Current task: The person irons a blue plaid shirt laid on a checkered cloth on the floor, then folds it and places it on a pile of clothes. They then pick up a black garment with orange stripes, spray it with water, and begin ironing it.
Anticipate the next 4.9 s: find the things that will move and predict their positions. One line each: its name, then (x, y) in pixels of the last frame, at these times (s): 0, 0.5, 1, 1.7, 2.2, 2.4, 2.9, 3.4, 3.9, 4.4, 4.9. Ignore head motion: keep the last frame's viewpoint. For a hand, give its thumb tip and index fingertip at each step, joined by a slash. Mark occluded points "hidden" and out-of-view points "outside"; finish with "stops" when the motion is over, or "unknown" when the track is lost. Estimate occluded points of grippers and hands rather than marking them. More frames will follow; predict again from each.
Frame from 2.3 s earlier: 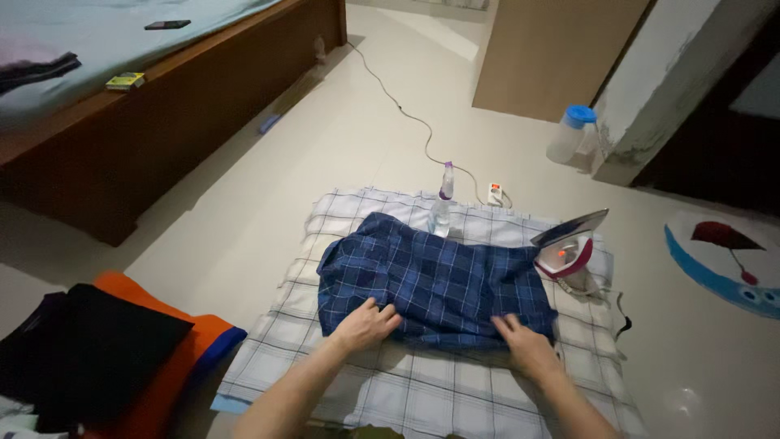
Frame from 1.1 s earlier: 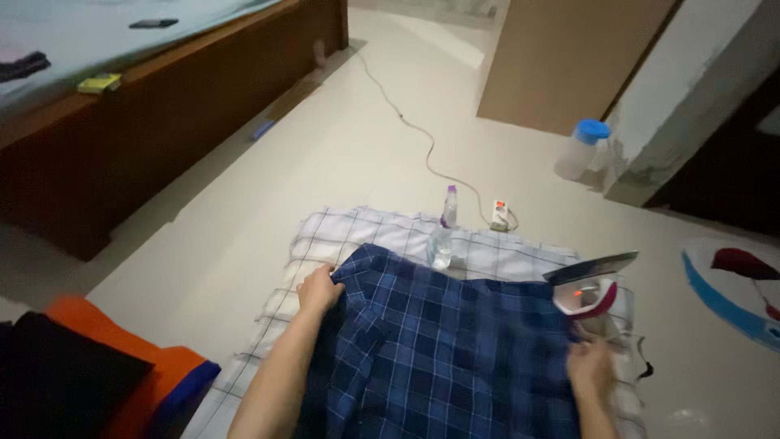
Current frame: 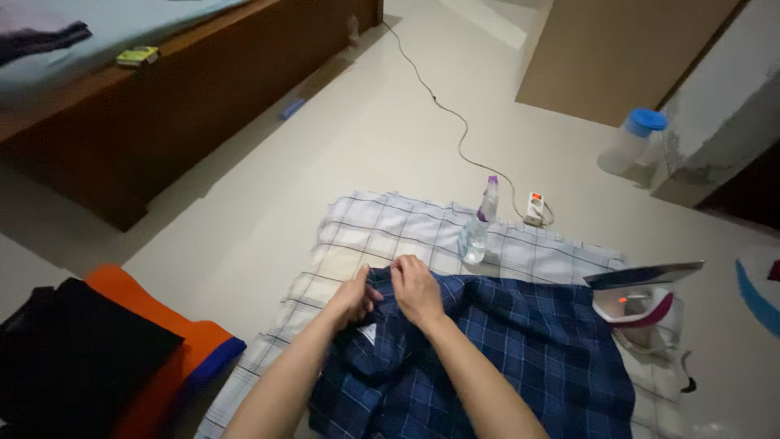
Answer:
blue plaid shirt: (469, 360) (484, 364) (476, 359) (464, 354) (468, 358) (467, 358) (464, 366) (484, 398) (484, 398) (463, 378) (469, 373)
left hand: (365, 267)/(378, 301) (371, 274)/(365, 309) (398, 229)/(374, 214) (380, 265)/(376, 265) (417, 290)/(416, 249) (366, 324)/(349, 288) (331, 366)/(317, 337) outside/(475, 402) (409, 421)/(411, 380) outside (374, 386)/(384, 360)
right hand: (391, 275)/(397, 268) (391, 304)/(390, 295) (487, 260)/(485, 248) (540, 292)/(541, 286) (527, 336)/(542, 307) (568, 395)/(584, 373) outside/(614, 438) outside/(469, 408) outside/(569, 422) outside/(426, 433) outside

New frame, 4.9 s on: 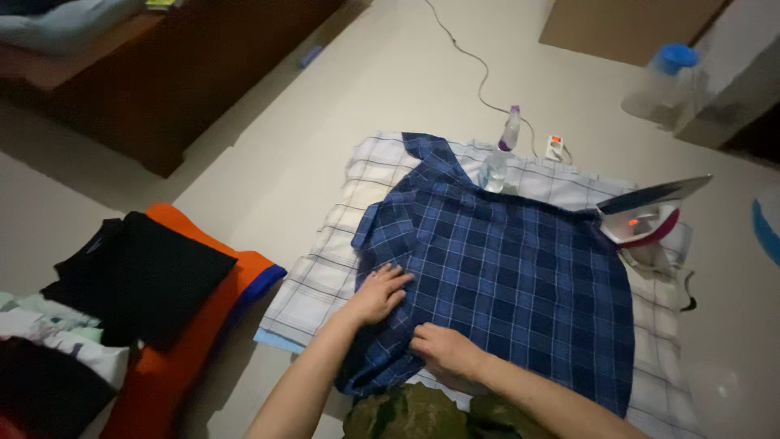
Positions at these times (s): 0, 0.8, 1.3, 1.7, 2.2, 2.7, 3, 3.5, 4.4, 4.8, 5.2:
clear spray bottle with purple nozzle: (502, 152) (502, 152) (502, 152) (500, 153) (545, 216) (579, 394) outside (647, 356) (505, 156) stops
left hand: (403, 295)/(411, 275) (459, 259)/(450, 230) (465, 241)/(448, 215) (497, 269)/(481, 235) (453, 227)/(458, 220) (452, 202)/(473, 197) (485, 226)/(497, 227) (491, 248)/(482, 235) (476, 281)/(469, 247) (475, 282)/(468, 248) (470, 284)/(464, 250)
right hand: (418, 359)/(416, 353) (563, 283)/(583, 266) (523, 232)/(538, 213) (478, 160)/(511, 143) (535, 212)/(549, 174) (557, 357)/(556, 320) (628, 401)/(635, 373) (618, 319)/(631, 287) (496, 157)/(512, 144) (530, 204)/(543, 191) (634, 252)/(660, 251)

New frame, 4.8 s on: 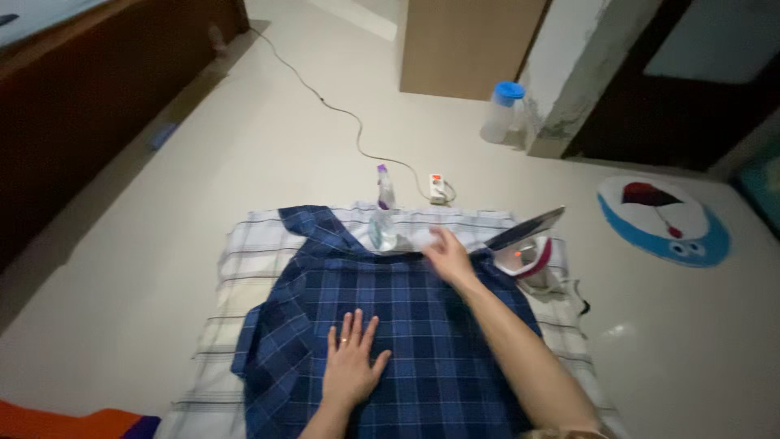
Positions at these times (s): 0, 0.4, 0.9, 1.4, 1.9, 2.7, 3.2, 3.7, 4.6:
pink and white iron: (524, 249) (524, 251) (520, 295) (522, 294) (436, 271) (390, 274) (323, 297) (319, 286) (320, 285)
left hand: (388, 351)/(373, 315) (384, 354)/(370, 318) (384, 356)/(369, 319) (386, 358)/(372, 319) (344, 294)/(331, 269) (326, 288)/(306, 260) (291, 318)/(259, 298) (303, 319)/(267, 295) (301, 318)/(265, 296)
right hand: (424, 247)/(432, 231) (523, 270)/(542, 261) (495, 290)/(510, 287) (493, 268)/(518, 273) (407, 264)/(430, 255) (369, 271)/(391, 261) (306, 289)/(331, 274) (298, 271)/(325, 263) (300, 278)/(325, 267)

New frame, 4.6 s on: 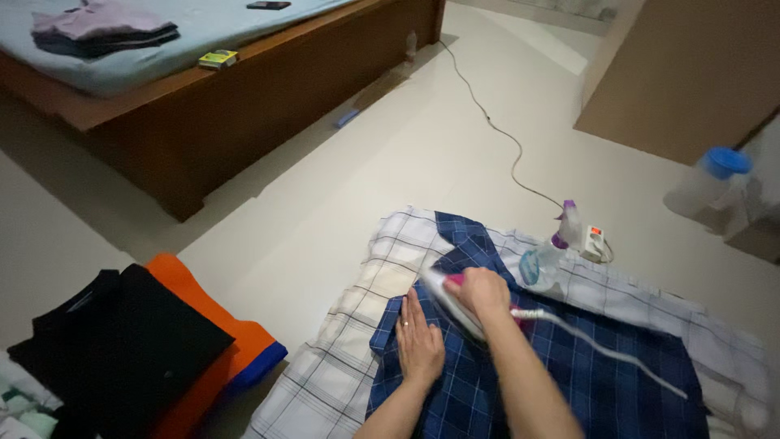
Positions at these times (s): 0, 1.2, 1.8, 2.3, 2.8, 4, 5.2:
pink and white iron: (468, 304) (539, 330) (647, 386) (660, 377) (578, 409) outside outside
left hand: (433, 326)/(408, 291) (488, 344)/(468, 308) (486, 343)/(469, 305) (489, 347)/(471, 309) (483, 342)/(469, 309) outside/(576, 410) (470, 421)/(473, 376)
right hand: (443, 287)/(467, 286) (516, 310)/(540, 307) (619, 359)/(646, 360) (632, 350)/(660, 354) (564, 395)/(586, 394) outside (561, 430)/(585, 427)

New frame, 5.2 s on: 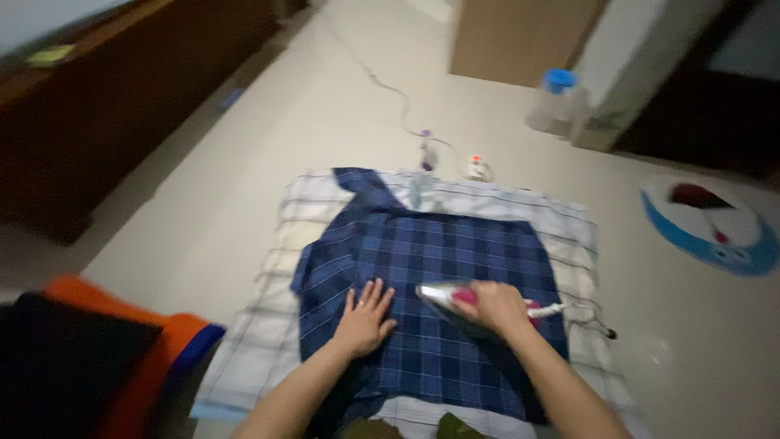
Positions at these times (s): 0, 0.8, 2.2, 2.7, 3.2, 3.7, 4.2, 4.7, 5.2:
pink and white iron: (474, 307) (404, 315) (344, 317) (340, 330) (333, 327) (372, 292) (352, 301) (346, 291) (388, 262)
left hand: (393, 324)/(389, 290) (335, 368)/(330, 362) (318, 368)/(316, 378) (308, 380)/(302, 385) (306, 391)/(298, 393) (311, 305)/(306, 304) (307, 306)/(307, 313) (294, 285)/(291, 275) (361, 306)/(339, 276)
right hand: (454, 302)/(472, 296) (380, 311)/(405, 301) (320, 325)/(341, 308) (315, 337)/(340, 319) (308, 327)/(335, 315) (358, 260)/(369, 248) (342, 271)/(352, 265) (333, 259)/(346, 252) (373, 249)/(392, 239)

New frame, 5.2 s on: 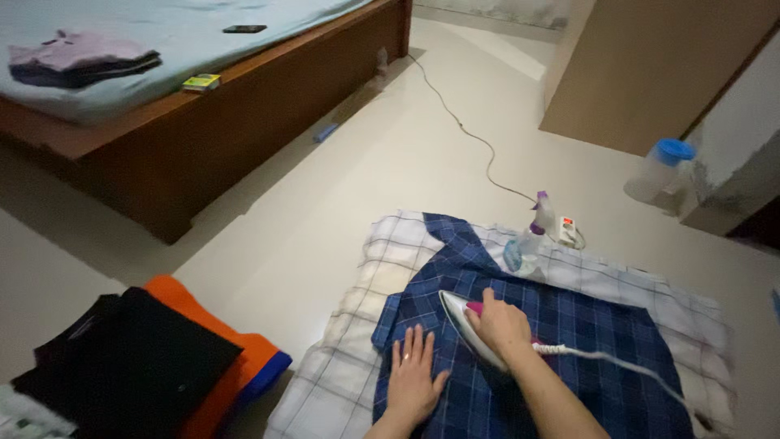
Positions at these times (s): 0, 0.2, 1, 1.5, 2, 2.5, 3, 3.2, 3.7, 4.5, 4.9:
pink and white iron: (480, 328) (472, 316) (474, 299) (590, 349) (522, 322) (626, 351) (555, 385) (569, 397) outside (656, 408) outside
left hand: (446, 372)/(428, 333) (451, 378)/(429, 335) (449, 379)/(427, 336) (455, 382)/(435, 335) (489, 345)/(469, 308) (486, 340)/(466, 304) (481, 340)/(467, 303) (480, 337)/(467, 302) (544, 375)/(540, 338) (577, 437)/(572, 387) (535, 438)/(543, 394)
right hand: (467, 310)/(488, 303) (455, 300)/(474, 294) (450, 280)/(467, 277) (572, 322)/(593, 321) (500, 307)/(519, 299) (605, 324)/(628, 328) (544, 371)/(558, 370) (562, 378)/(574, 379) (640, 425)/outside (644, 375)/(669, 391) outside

